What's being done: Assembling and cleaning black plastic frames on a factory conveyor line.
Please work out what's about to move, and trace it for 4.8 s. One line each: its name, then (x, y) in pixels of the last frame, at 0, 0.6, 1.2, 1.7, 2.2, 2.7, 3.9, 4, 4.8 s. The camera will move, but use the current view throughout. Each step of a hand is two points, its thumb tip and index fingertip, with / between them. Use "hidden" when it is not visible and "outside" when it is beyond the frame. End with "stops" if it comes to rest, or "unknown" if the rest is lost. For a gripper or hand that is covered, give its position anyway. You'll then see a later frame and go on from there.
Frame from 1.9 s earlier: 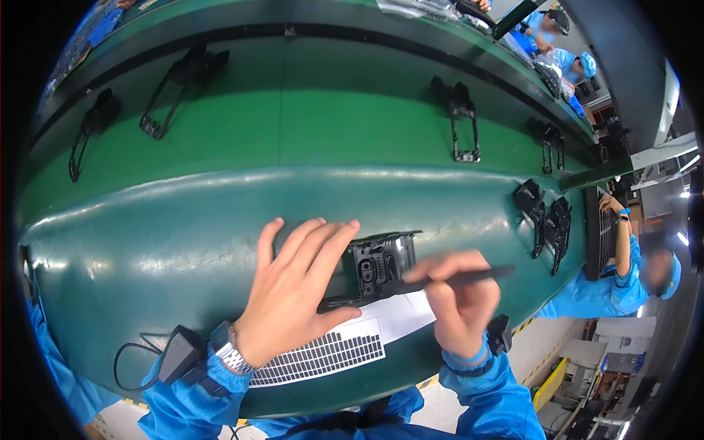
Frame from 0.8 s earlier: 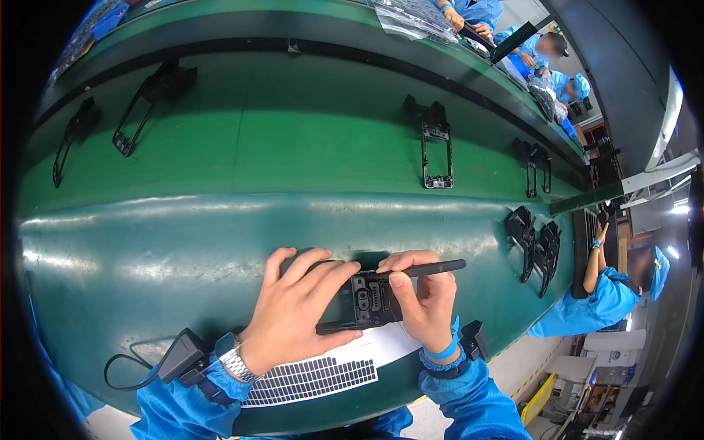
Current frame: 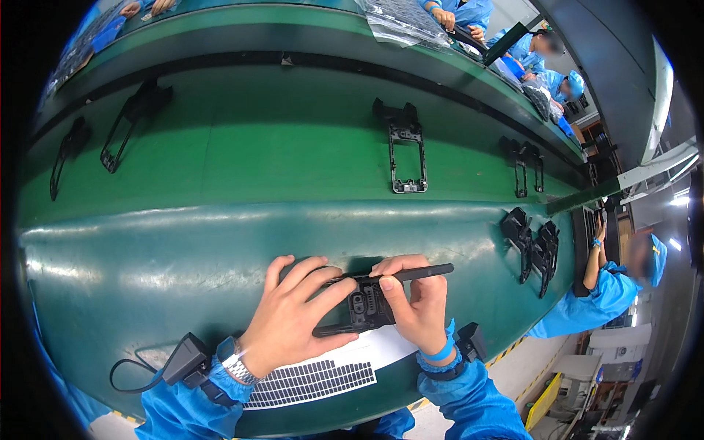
black tweezers: (407, 274) (477, 250) (465, 247) (472, 329) (376, 367) (382, 370) (436, 269) (424, 255) (414, 260)
black plastic frame: (348, 289) (310, 179) (97, 134) stops
black plastic frame: (404, 147) (404, 147) (361, 133) (367, 255) (357, 291) (362, 293) (359, 288) (361, 293) (363, 299)
right hand: (382, 279)/(385, 268) (479, 244)/(471, 236) (464, 237)/(455, 232) (443, 329)/(442, 320) (351, 370)/(348, 358) (356, 372)/(355, 360) (410, 274)/(415, 261) (400, 259)/(404, 249) (391, 265)/(393, 256)

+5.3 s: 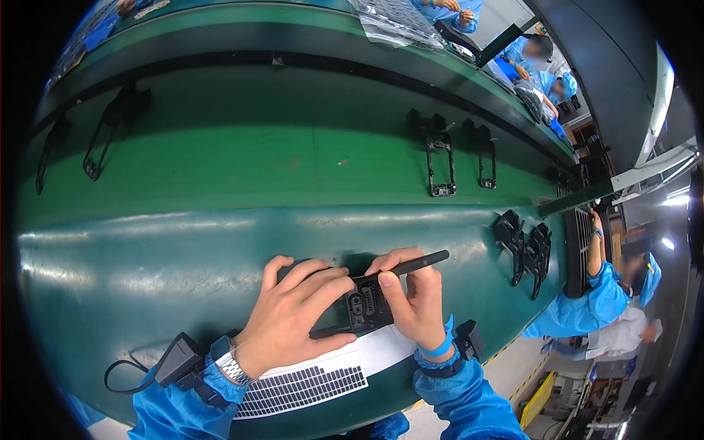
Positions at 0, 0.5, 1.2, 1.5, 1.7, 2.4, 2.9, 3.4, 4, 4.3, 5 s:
black tweezers: (403, 267) (420, 258) (448, 232) (445, 229) (442, 228) (369, 378) (366, 374) (370, 376) (369, 374) (401, 361) (400, 288)
black plastic frame: (352, 306) (347, 300) (234, 108) (210, 101) stops
black plastic frame: (436, 152) (436, 152) (436, 152) (436, 152) (431, 150) (375, 308) (339, 309) (338, 306) (336, 307) (340, 305) (338, 325)
left hand: (352, 339)/(348, 285) (351, 337)/(350, 289) (268, 125)/(239, 83) (355, 137)/(327, 84) (390, 156)/(343, 103) (311, 331)/(328, 266) (315, 363)/(324, 275) (318, 370)/(329, 276) (316, 369)/(329, 278) (321, 364)/(331, 275) (325, 361)/(323, 299)
right hand: (379, 273)/(381, 264) (402, 260)/(403, 251) (452, 223)/(440, 219) (446, 220)/(437, 216) (444, 220)/(435, 216) (345, 395)/(341, 382) (341, 380)/(339, 369) (345, 377)/(343, 368) (345, 377)/(346, 372) (380, 370)/(377, 358) (373, 295)/(379, 283)

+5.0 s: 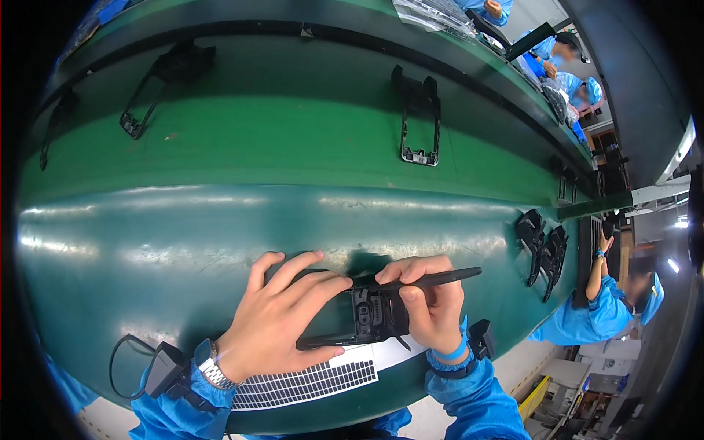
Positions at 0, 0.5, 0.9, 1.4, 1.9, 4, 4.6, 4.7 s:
black tweezers: (427, 280) (423, 286) (421, 286) (428, 281) (441, 270) (417, 286) (426, 288) (424, 288)
black plastic frame: (359, 316) (358, 318) (357, 318) (358, 316) (363, 312) (152, 91) stops
black plastic frame: (418, 115) (418, 115) (418, 115) (418, 115) (418, 115) (358, 324) stops
left hand: (339, 352)/(344, 286) (339, 354)/(343, 288) (337, 355)/(349, 300) (335, 354)/(353, 301) (333, 349)/(354, 295) (335, 355)/(340, 290) unknown
right hand: (397, 286)/(405, 274) (396, 294)/(404, 278) (388, 291)/(397, 277) (400, 287)/(407, 274) (415, 277)/(420, 263) (388, 293)/(393, 282) stops

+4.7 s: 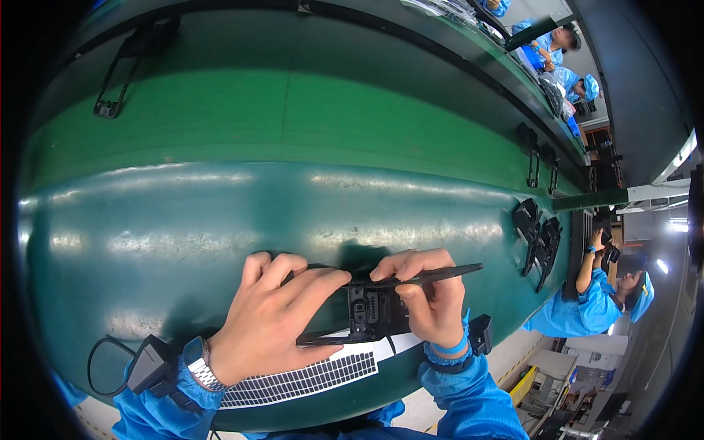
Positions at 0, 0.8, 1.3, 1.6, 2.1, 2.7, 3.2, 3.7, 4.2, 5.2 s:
black tweezers: (425, 276) (423, 278) (428, 281) (421, 281) (426, 282) (511, 229) (505, 215) (501, 234) (511, 222) (407, 248)
black plastic frame: (353, 311) (353, 313) (349, 310) (349, 312) (348, 313) (277, 201) (213, 113) (180, 59) stops
black plastic frame: (530, 154) (530, 154) (530, 154) (530, 154) (530, 154) (530, 154) (530, 154) (512, 133) (495, 267) (332, 299)
left hand: (337, 347)/(343, 279) (335, 350)/(350, 296) (334, 350)/(347, 298) (334, 349)/(348, 298) (334, 350)/(349, 299) (296, 271)/(290, 174) (362, 66)/(354, 7) (473, 135)/(452, 83) (255, 267)/(303, 128) (315, 337)/(319, 271)
right hand: (389, 284)/(398, 270) (384, 287)/(396, 271) (389, 290)/(401, 273) (386, 290)/(398, 272) (393, 291)/(403, 273) (519, 231)/(510, 219) (508, 216)/(500, 205) (506, 227)/(498, 219) (512, 217)/(507, 209) (373, 260)/(384, 238)

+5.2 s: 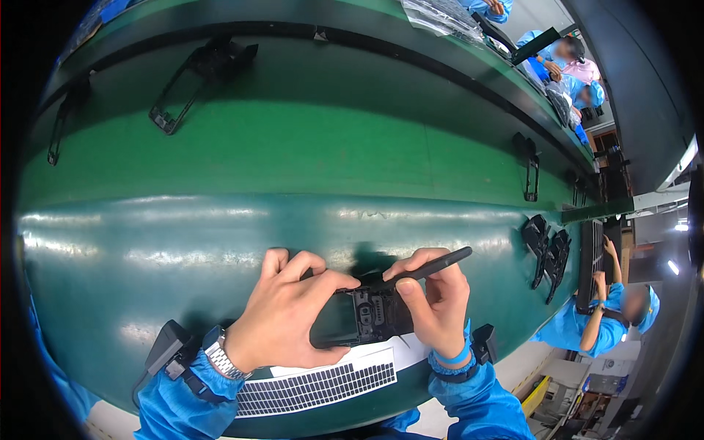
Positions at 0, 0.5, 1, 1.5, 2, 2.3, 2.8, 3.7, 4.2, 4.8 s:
black tweezers: (425, 269) (423, 270) (420, 271) (419, 269) (465, 246) (472, 242) (474, 241) (476, 231) (473, 228) (504, 240)
black plastic frame: (357, 315) (359, 315) (358, 317) (354, 314) (351, 304) (346, 301) (344, 299) (256, 70) (252, 68) (247, 65)
black plastic frame: (528, 165) (528, 165) (528, 165) (528, 165) (528, 165) (528, 165) (528, 165) (528, 165) (446, 128) (368, 268)
left hand: (342, 349)/(346, 290) (342, 349)/(346, 288) (342, 350)/(353, 301) (337, 346)/(353, 298) (331, 345)/(349, 295) (330, 344)/(348, 294) (333, 341)/(354, 292) (276, 91)/(255, 53) (439, 132)/(418, 83) (328, 299)/(335, 220)
right hand: (394, 281)/(404, 261) (392, 281)/(403, 262) (391, 280)/(400, 264) (397, 275)/(407, 260) (466, 243)/(464, 234) (474, 238)/(471, 231) (478, 236)/(473, 229) (472, 222)/(469, 212) (473, 219)/(474, 211) (496, 230)/(496, 217)

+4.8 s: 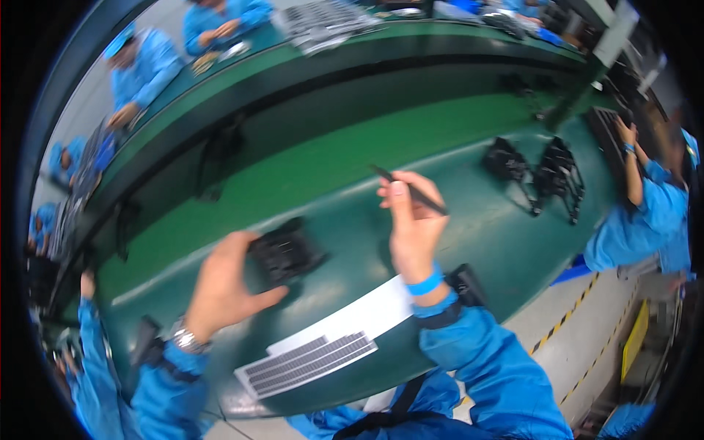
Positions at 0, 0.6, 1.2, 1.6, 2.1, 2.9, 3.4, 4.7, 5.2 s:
black tweezers: (410, 190) (366, 343) (370, 342) (369, 345) (368, 345) (374, 329) (343, 260) (342, 265) hidden
black plastic frame: (273, 260) (306, 278) (328, 276) (330, 276) (324, 275) (315, 274) (305, 277) hidden (310, 279)
left hand: (277, 292)/(257, 239) (319, 342)/(295, 270) stops
right hand: (390, 186)/(392, 174) (350, 351)/(346, 340) (356, 348)/(353, 335) (354, 350)/(346, 337) (354, 351)/(346, 339) (352, 337)/(353, 326) (318, 268)/(316, 256) (320, 271)/(315, 259) unknown

